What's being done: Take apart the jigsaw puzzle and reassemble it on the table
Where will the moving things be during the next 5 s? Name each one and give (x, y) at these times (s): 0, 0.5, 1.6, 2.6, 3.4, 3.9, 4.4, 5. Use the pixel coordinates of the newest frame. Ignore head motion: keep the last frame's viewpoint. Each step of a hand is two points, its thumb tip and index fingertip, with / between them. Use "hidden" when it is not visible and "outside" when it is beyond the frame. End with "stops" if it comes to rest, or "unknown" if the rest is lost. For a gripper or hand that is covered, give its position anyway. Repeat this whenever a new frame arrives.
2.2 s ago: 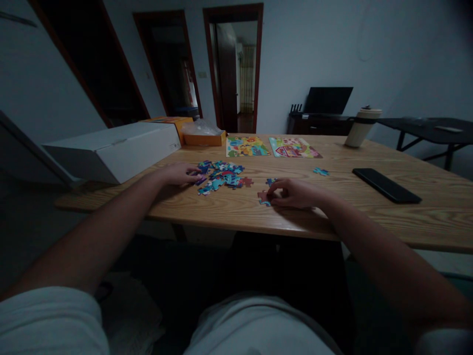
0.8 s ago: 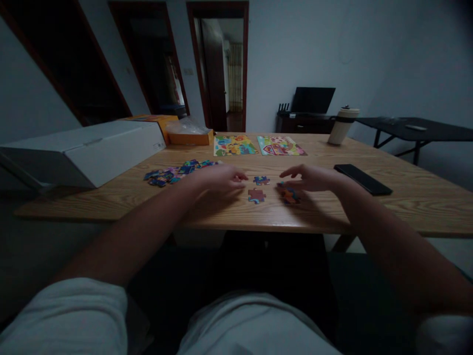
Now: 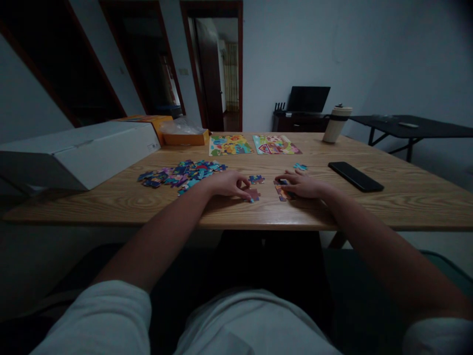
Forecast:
reddish brown puzzle piece: (228, 181) (228, 181) (228, 181) (250, 183) stops
left hand: (253, 200)/(251, 189) (253, 200)/(252, 190) (218, 183)/(221, 176) (249, 190)/(248, 184) stops
right hand: (280, 187)/(276, 182) (288, 182)/(281, 180) (276, 182)/(272, 177) (258, 173)/(257, 171) (261, 173)/(259, 173) (261, 175)/(259, 176) (261, 175)/(260, 175) (256, 177)/(257, 176)

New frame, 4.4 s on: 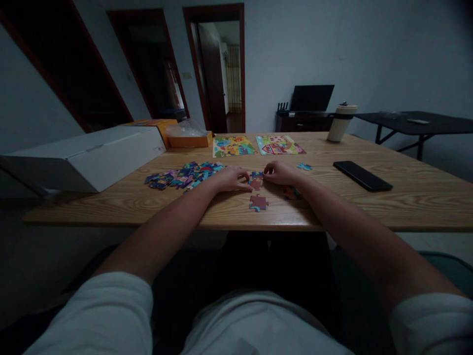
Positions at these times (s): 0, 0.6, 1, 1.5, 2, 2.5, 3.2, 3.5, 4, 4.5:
brown puzzle piece with light blue corner: (259, 203) (259, 203) (259, 203) (259, 203) (259, 203) (259, 203) (258, 198) (258, 198) (256, 191) (255, 193)
right hand: (264, 176)/(264, 176) (260, 178)/(261, 176) (263, 170)/(262, 169) (259, 177)/(261, 177) (264, 166)/(265, 166) (266, 187)/(265, 182) (268, 203)/(269, 199) (266, 205)/(260, 193) (263, 200)/(257, 190) (258, 198)/(254, 198)

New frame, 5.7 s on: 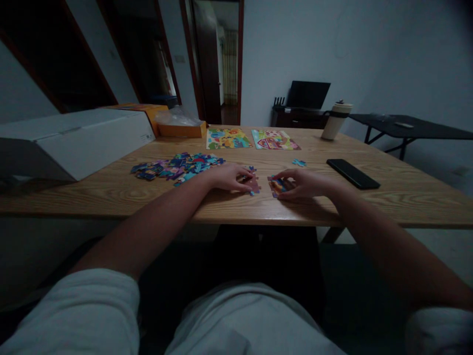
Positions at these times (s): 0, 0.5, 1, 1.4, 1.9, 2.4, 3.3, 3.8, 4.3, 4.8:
orange and blue puzzle piece: (279, 189) (268, 186) (266, 184) (266, 183) (267, 185) (267, 185) (268, 187) (269, 187) (279, 200) (277, 197)
blue and brown puzzle piece: (276, 180) (266, 178) stops
left hand: (252, 192)/(255, 180) (252, 192)/(256, 180) (252, 192)/(257, 181) (251, 192)/(256, 180) (251, 192)/(256, 179) (251, 192)/(256, 180) (256, 192)/(263, 179) (255, 192)/(265, 180) (255, 192)/(263, 181) (254, 192)/(261, 182)
right hand: (279, 197)/(270, 182) (268, 194)/(261, 177) (267, 191)/(259, 175) (268, 180)/(263, 172) (268, 174)/(267, 169) (265, 178)/(262, 176) (273, 193)/(269, 188) (274, 193)/(269, 188) (281, 205)/(278, 202) (279, 201)/(276, 196)

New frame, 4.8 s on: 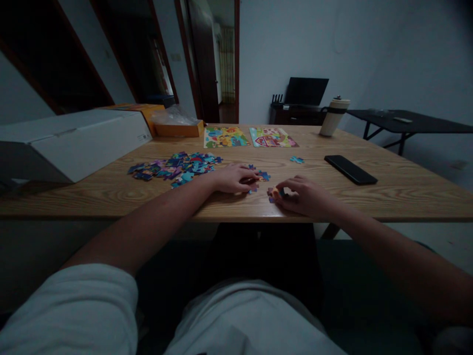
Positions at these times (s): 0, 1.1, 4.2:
orange and blue puzzle piece: (275, 194) (263, 184) (258, 187)
left hand: (252, 190)/(260, 180) (252, 188)/(257, 175) (167, 166)/(165, 164)
right hand: (277, 198)/(274, 193) (269, 178)/(263, 172) (302, 154)/(301, 153)

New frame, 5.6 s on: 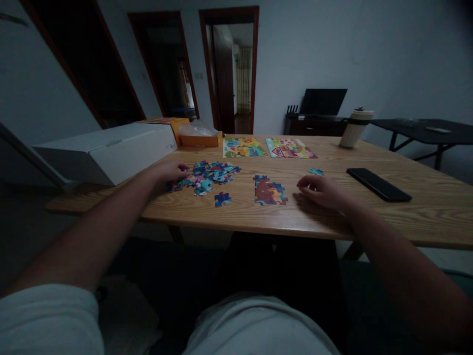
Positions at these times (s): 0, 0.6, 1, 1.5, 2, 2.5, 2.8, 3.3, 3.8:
right hand: (302, 190)/(300, 191) (301, 191)/(300, 193) (302, 191)/(299, 193) (301, 192)/(299, 193) (281, 204)/(272, 194) (286, 199)/(278, 196) stops

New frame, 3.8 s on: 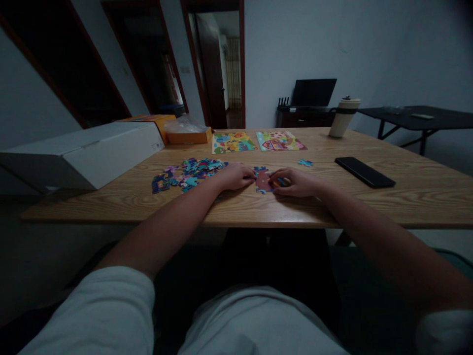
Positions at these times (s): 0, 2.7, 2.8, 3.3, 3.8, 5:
orange-brown puzzle piece: hidden (202, 165) (202, 164) (215, 165) hidden hidden
dark blue puzzle piece: hidden hidden hidden (200, 153) (248, 170) (252, 169)
left hand: (253, 182)/(257, 182) (200, 168)/(204, 163) (200, 165)/(205, 160) (208, 155)/(211, 152) (249, 169)/(246, 170) (246, 164)/(251, 159)

